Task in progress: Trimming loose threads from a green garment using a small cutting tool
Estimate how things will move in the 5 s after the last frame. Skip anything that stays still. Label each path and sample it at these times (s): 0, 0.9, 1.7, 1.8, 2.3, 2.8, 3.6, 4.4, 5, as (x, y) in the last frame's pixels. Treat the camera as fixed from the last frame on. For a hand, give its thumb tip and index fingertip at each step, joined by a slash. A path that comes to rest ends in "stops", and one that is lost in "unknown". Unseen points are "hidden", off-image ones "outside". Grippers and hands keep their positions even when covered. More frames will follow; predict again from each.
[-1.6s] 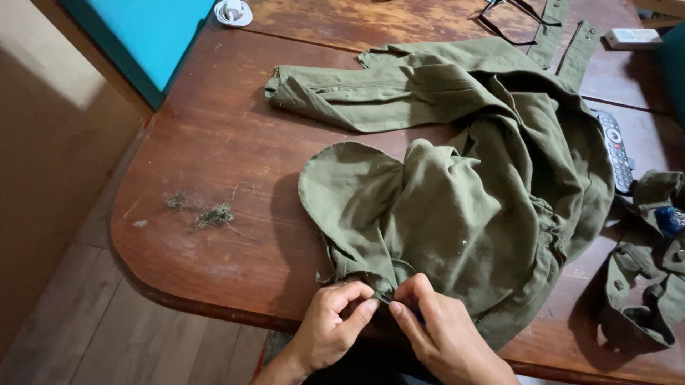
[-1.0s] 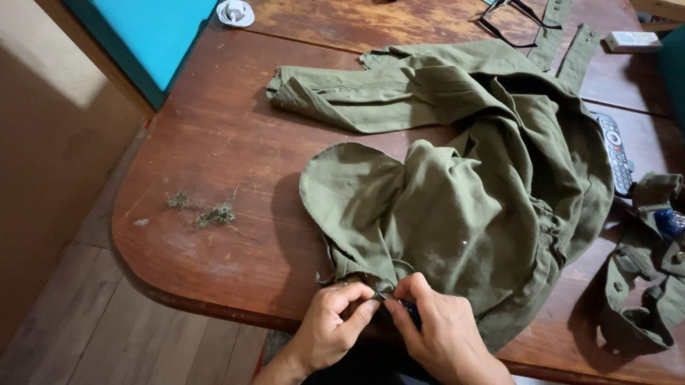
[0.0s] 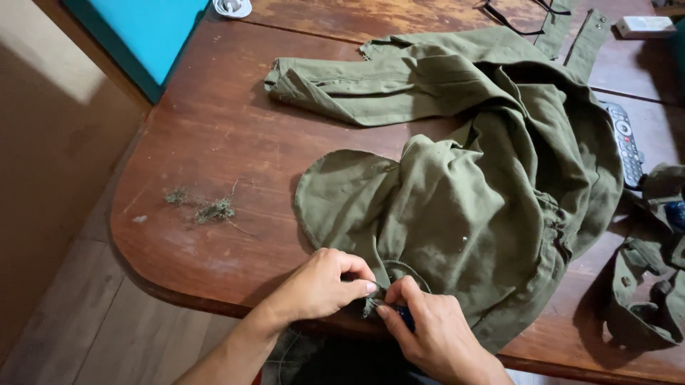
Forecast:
blue-handled thread snips: (399, 311) (397, 315) (396, 315) (397, 316) (396, 317) (397, 324) (397, 334) (389, 282) (406, 309)
left hand: (373, 288)/(371, 293) (370, 292)/(368, 297) (371, 288)/(369, 293) (370, 287)/(368, 293) (371, 288)/(372, 292) (372, 278)/(373, 282) (336, 310)/(344, 303) (355, 325)/(355, 346) (353, 294)/(345, 325)
right hand: (382, 312)/(393, 304) (375, 311)/(391, 310) (374, 312)/(390, 306) (374, 312)/(391, 307) (374, 319)/(390, 309) (376, 330)/(394, 318) (379, 326)/(380, 318) (375, 287)/(384, 267) (382, 299)/(381, 300)

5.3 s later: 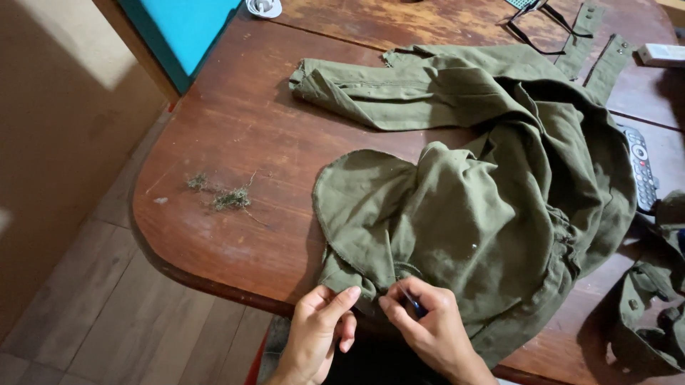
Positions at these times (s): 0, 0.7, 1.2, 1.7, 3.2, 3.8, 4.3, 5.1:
blue-handled thread snips: (414, 304) (400, 302) (410, 305) (407, 310) (401, 314) (416, 315) (406, 313) (404, 308)
left hand: (357, 290)/(347, 304) (362, 299)/(353, 313) (364, 296)/(352, 315) (365, 294)/(349, 313) (368, 295)/(352, 318) (365, 293)/(351, 312) (366, 293)/(349, 316) (366, 295)/(352, 318)
right hand: (382, 299)/(392, 310) (376, 298)/(387, 313) (392, 304)/(389, 311) (382, 301)/(382, 296) (382, 299)/(383, 299) (394, 302)/(396, 303) (389, 299)/(389, 302) (378, 300)/(383, 296)

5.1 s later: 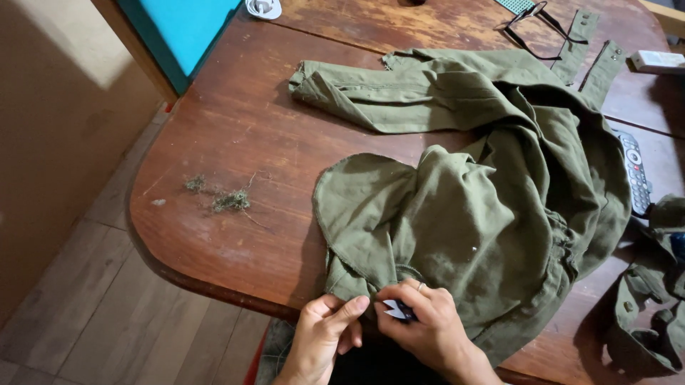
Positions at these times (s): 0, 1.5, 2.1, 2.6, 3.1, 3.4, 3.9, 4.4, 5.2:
blue-handled thread snips: (402, 311) (403, 318) (407, 309) (412, 321) (401, 316) (417, 313) (428, 315) (419, 318) (428, 312)
left hand: (365, 298)/(350, 321) (358, 309)/(352, 322) (352, 306)/(349, 313) (357, 308)/(349, 325) (360, 314)/(353, 325) (359, 310)/(355, 321) stops
right hand: (376, 303)/(381, 299) (380, 314)/(383, 307) (385, 310)/(387, 309) (387, 312)/(386, 311) (385, 313)/(389, 306) (400, 311)/(404, 309) (404, 312)/(408, 318) (391, 313)/(395, 315) (404, 307)/(408, 310)

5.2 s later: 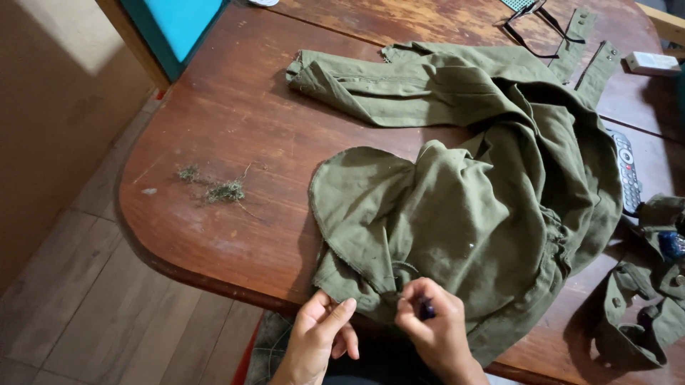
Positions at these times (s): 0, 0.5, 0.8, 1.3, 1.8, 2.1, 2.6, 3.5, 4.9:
blue-handled thread snips: (425, 307) (456, 294) (471, 286) (421, 317) (401, 315) (428, 319) (407, 319) (398, 328) (412, 311)
left hand: (353, 301)/(350, 310) (352, 299)/(352, 309) (349, 300)/(348, 311) (357, 305)/(346, 318) (356, 307)/(342, 321) (358, 311)/(349, 322) (360, 310)/(350, 320) (359, 312)/(349, 322) (360, 294)/(334, 318)
right hand: (401, 302)/(405, 305) (429, 296)/(432, 292) (452, 289)/(449, 291) (389, 319)/(396, 320) (395, 315)/(385, 303) (409, 319)/(402, 323) (389, 317)/(389, 312) (375, 327)/(377, 310) (390, 305)/(396, 318)

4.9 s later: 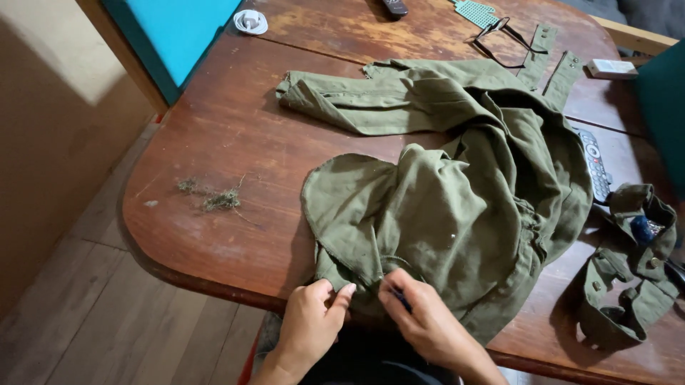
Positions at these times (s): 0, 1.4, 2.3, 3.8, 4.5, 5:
blue-handled thread snips: (400, 296) (468, 222) (217, 164) (525, 266) (480, 292) (459, 290)
left hand: (353, 287)/(330, 311) (354, 291)/(339, 324) (352, 304)/(345, 307) (188, 185)/(198, 177) (338, 229)/(354, 220) (350, 241)/(372, 244)
right hand: (380, 292)/(387, 303) (459, 224)/(467, 216) (213, 178)/(199, 162) (500, 259)/(495, 254) (456, 286)/(448, 287) (430, 288)/(436, 280)

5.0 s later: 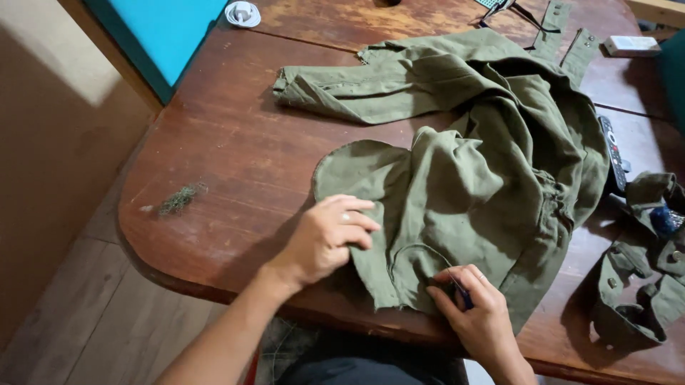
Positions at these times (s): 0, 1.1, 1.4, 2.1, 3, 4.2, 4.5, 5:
blue-handled thread snips: (461, 293) (476, 290) (484, 289) (484, 303) (432, 314) (411, 330) (411, 332) (405, 329)
left hand: (345, 245)/(368, 248) (366, 294)/(361, 303) (359, 286)/(360, 298) (390, 312)/(382, 303) (379, 281)/(373, 283) (381, 284)/(381, 282) stops
right hand: (431, 291)/(437, 283) (437, 298)/(456, 279) (453, 282)/(466, 282) (493, 282)/(467, 283) (411, 279)/(406, 297) (402, 290)/(393, 323) (402, 291)/(392, 323) (398, 293)/(388, 319)

